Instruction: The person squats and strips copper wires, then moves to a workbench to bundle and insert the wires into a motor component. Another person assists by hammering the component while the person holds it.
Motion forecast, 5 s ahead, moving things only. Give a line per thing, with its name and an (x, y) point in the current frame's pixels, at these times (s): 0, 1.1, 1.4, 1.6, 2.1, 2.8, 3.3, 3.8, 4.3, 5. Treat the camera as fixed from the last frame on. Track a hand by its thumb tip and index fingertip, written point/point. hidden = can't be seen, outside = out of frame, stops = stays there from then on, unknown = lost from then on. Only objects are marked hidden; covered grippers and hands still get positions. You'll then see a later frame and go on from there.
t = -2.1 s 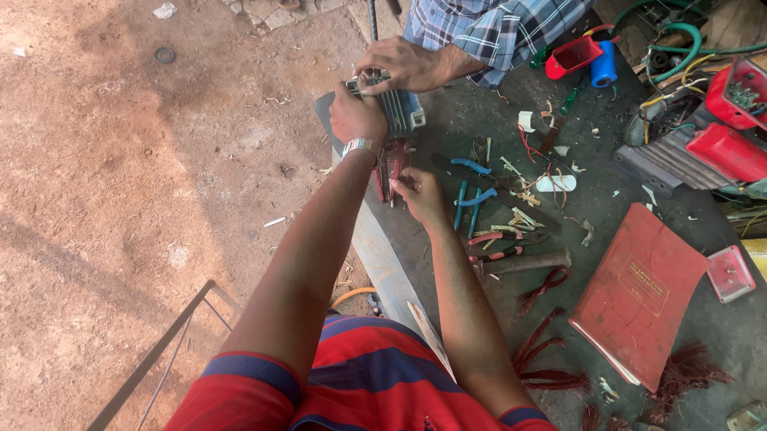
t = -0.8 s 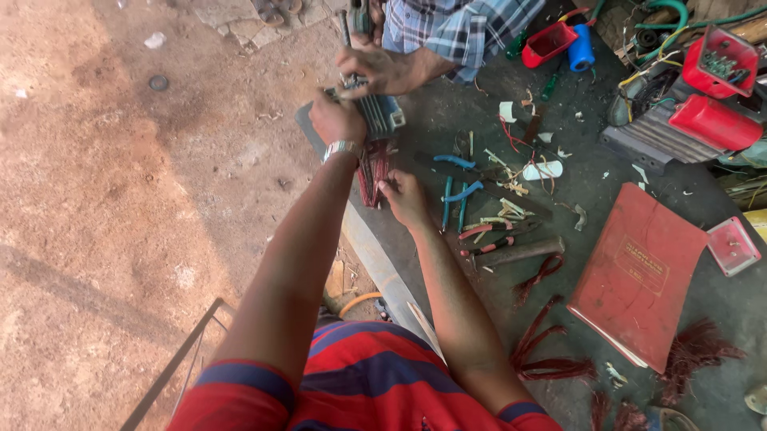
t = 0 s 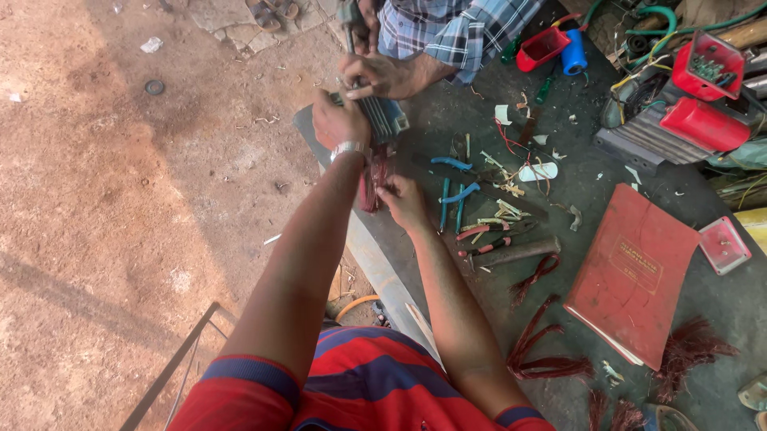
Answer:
finned grey motor housing: (373, 117) (372, 116) (373, 116) (372, 117) (370, 119) (371, 112) (371, 112) (349, 122) (334, 116) (334, 120)
reddish copper wire bundle: (374, 180) (372, 179) (368, 180) (369, 180) (369, 183) (370, 184) (375, 185) (382, 217) (357, 204) (368, 198)
left hand: (342, 77)/(326, 86) (345, 73)/(333, 85) (347, 72)/(332, 79) (347, 74)/(333, 81) (343, 83)/(331, 90) (344, 72)/(332, 88) (342, 70)/(331, 86) (312, 75)/(301, 92) (296, 81)/(302, 98) (295, 77)/(302, 95)
right hand: (371, 179)/(373, 181) (372, 184)/(374, 183) (369, 188)/(372, 186) (370, 186)/(372, 185) (368, 192)/(369, 185) (376, 192)/(374, 178) (366, 159)/(367, 156) (408, 188)/(411, 212) (355, 224)/(356, 237) (360, 202)/(361, 196)

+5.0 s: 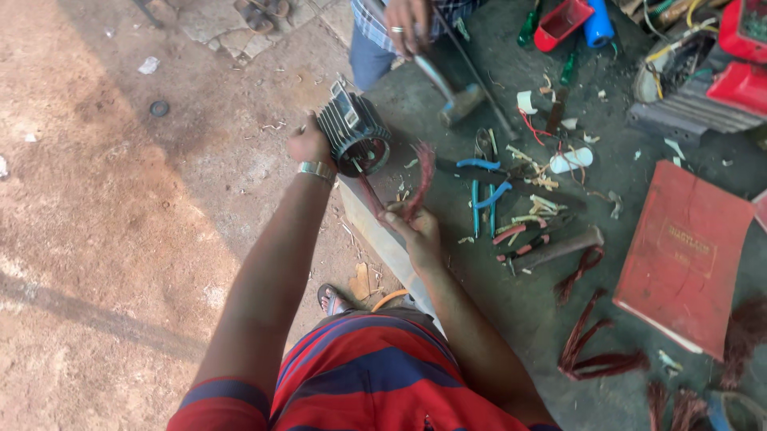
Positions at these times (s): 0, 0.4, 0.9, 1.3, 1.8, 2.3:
finned grey motor housing: (350, 132) (351, 135) (381, 135) (379, 156) (384, 153) (380, 141)
reddish copper wire bundle: (395, 210) (406, 202) (430, 178) (436, 219) (422, 221) (446, 232)
left hand: (305, 95)/(314, 111) (303, 99)/(313, 114) (333, 98)/(351, 118) (344, 127)/(348, 141) (416, 178)/(406, 157) (383, 109)/(384, 111)
right hand: (387, 214)/(388, 207) (410, 202)/(397, 198) (421, 186)/(437, 207) (433, 218)/(434, 241) (424, 227)/(416, 234) (451, 235)/(435, 225)

